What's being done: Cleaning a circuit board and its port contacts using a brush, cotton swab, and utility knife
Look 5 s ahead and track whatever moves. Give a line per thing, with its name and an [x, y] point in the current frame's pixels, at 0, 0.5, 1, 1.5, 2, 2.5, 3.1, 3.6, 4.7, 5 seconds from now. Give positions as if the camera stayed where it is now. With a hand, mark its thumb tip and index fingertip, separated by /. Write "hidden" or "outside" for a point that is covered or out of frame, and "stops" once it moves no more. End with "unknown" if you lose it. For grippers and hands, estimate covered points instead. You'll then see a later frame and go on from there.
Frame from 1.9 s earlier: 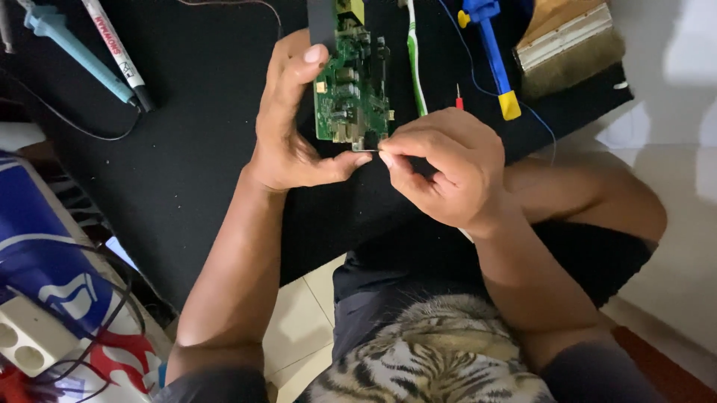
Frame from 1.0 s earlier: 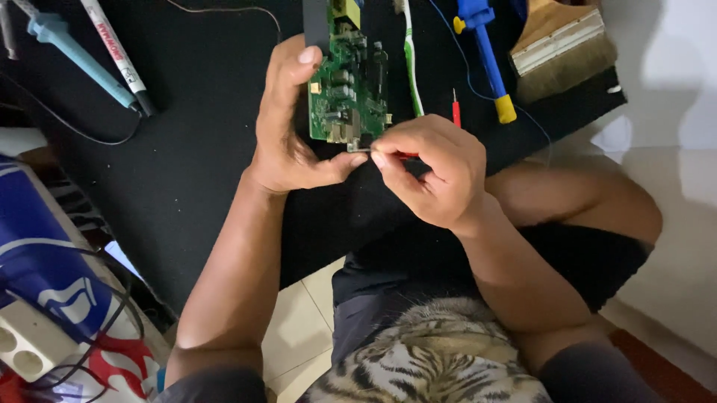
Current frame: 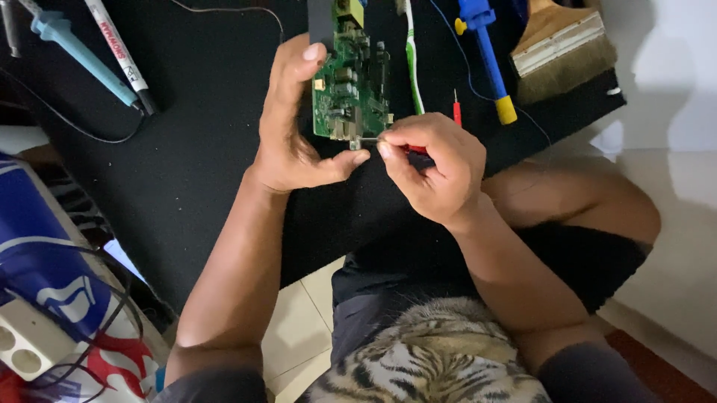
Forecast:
green circuit board: [347, 69] [355, 67] [331, 46] [352, 59] [356, 61] [361, 62] [361, 63] [362, 63] [359, 70] [359, 68]
red utility knife: [416, 149] [418, 153] [419, 160] [437, 159] [447, 155] [470, 150] [482, 158] [485, 155] [439, 156] [443, 152]
left hand: [370, 152]/[323, 55] [377, 150]/[337, 53] [365, 157]/[326, 51] [379, 167]/[362, 77] [383, 168]/[367, 85] [386, 169]/[370, 87] [389, 170]/[371, 86] [389, 172]/[371, 87] [382, 171]/[358, 90] [383, 171]/[360, 90]
right hand: [383, 149]/[389, 143] [393, 146]/[398, 140] [386, 163]/[391, 154] [400, 156]/[396, 153] [394, 159]/[390, 157] [400, 151]/[397, 161] [399, 153]/[394, 164] [399, 159]/[389, 167] [397, 173]/[394, 170] [398, 174]/[393, 171]

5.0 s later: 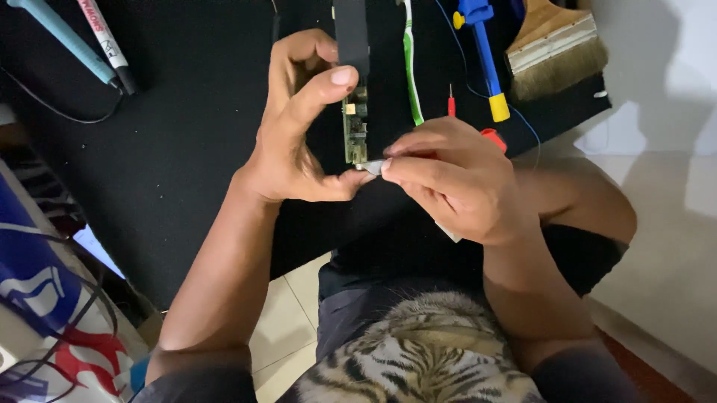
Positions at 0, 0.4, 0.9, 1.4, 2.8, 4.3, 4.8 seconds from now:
red utility knife: [439, 152] [435, 160] [439, 152] [440, 161] [463, 159] [455, 160] [434, 171]
right hand: [391, 174]/[387, 171] [389, 176]/[384, 171] [395, 167]/[387, 164] stops

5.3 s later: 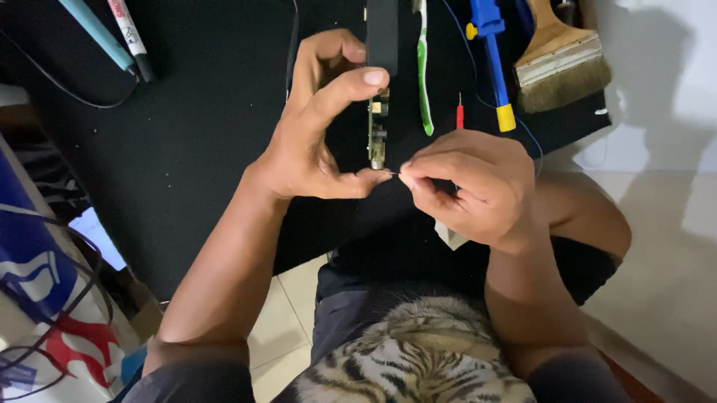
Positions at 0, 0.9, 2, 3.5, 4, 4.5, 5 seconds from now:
green circuit board: [381, 62] [376, 61] [374, 66] [372, 80] [372, 79] stops
red utility knife: [448, 177] [439, 173] [474, 164] [447, 158] [448, 155] [444, 157] [438, 174]
left hand: [389, 169]/[382, 86] [388, 171]/[380, 83] [382, 166]/[370, 70] [382, 171]/[374, 79] [384, 170]/[375, 78] [385, 169]/[372, 74] [385, 170]/[366, 76]
right hand: [408, 171]/[410, 165] [404, 169]/[412, 163] [508, 110]/[495, 102] [397, 172]/[396, 171] [399, 168]/[398, 168] [396, 169]/[398, 168] [403, 166]/[404, 158]

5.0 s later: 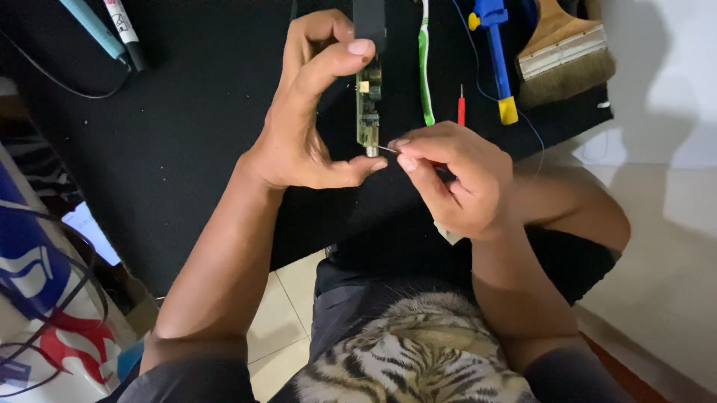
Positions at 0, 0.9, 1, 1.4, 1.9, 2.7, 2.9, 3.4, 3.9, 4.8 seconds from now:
green circuit board: [370, 60] [314, 18] [316, 12] [297, 20] [281, 22] outside outside outside outside outside
red utility knife: [439, 165] [447, 167] [450, 173] [442, 168] [428, 161] [420, 206] [426, 160] [423, 127] stops
left hand: [385, 160]/[368, 59] [339, 122]/outside [339, 126]/outside [311, 109]/outside [274, 102]/outside [244, 75]/outside [264, 82]/outside [265, 99]/outside [277, 83]/outside [214, 27]/outside
right hand: [404, 156]/[405, 148] [444, 109]/[438, 118] [428, 116]/[431, 131] [444, 125]/[426, 111] [423, 137]/[423, 121] [409, 171]/[401, 153] [407, 114]/[397, 97] [419, 79]/[410, 63] [420, 77]/[411, 59] [424, 71]/[420, 56]

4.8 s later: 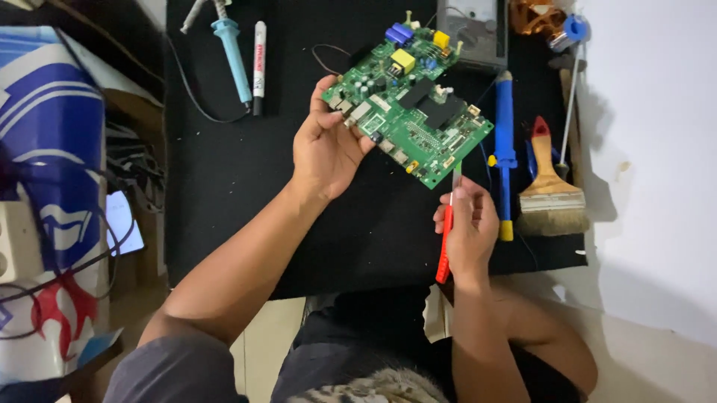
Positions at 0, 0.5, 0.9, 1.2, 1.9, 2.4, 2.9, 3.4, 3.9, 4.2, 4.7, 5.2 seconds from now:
green circuit board: [408, 105] [445, 116] [479, 192] [476, 195] [465, 178] [430, 157] [453, 188] [450, 188] [449, 186] [451, 180] [447, 176] [443, 178]
red utility knife: [447, 233] [471, 246] [536, 265] [523, 265] [507, 260] [474, 253] [464, 259] [465, 261] [466, 260] [460, 259] [463, 260] [457, 255]
left hand: [340, 119]/[335, 77] [381, 140]/[371, 97] [416, 196]/[427, 150] [428, 236]/[440, 204] [416, 225]/[428, 198] [421, 226]/[420, 203] [412, 233]/[429, 210] [413, 233]/[430, 211] [413, 234]/[429, 210] [415, 235]/[429, 209] [416, 235]/[427, 204] [413, 235]/[423, 205]
right hand: [460, 192]/[457, 183] [487, 188]/[491, 176] [565, 210]/[576, 210] [516, 213]/[534, 196] [530, 237]/[528, 219] [461, 244]/[455, 237] [447, 242]/[454, 234] [442, 241]/[447, 239] [442, 241]/[448, 239] [444, 241]/[449, 241] stops

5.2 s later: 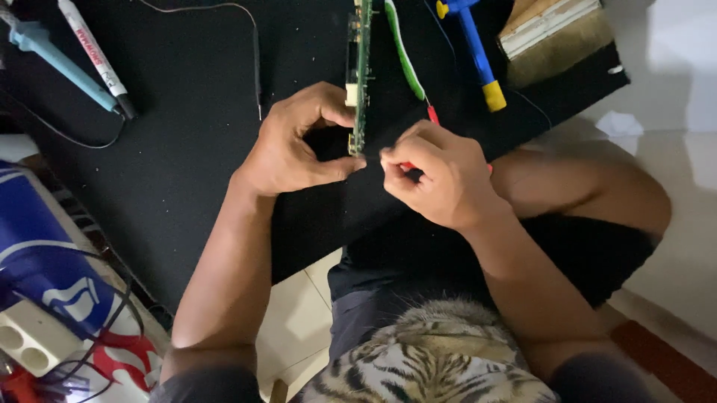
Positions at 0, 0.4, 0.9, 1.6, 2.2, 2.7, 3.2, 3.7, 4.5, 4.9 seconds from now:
green circuit board: [358, 73] [371, 77] [386, 80] [389, 80] [392, 77] [388, 70] [397, 66] [404, 65] [401, 69] [391, 66]
red utility knife: [412, 167] [413, 169] [416, 166] [421, 166] [422, 159] [427, 165] stops
right hand: [389, 150]/[394, 163] [391, 160]/[396, 165] [400, 166]/[397, 161] [403, 160]/[400, 155] [400, 159]/[402, 156] [404, 167]/[406, 158] [399, 157]/[401, 152] [405, 155]/[401, 154] [401, 157]/[402, 154] [399, 162]/[402, 157]

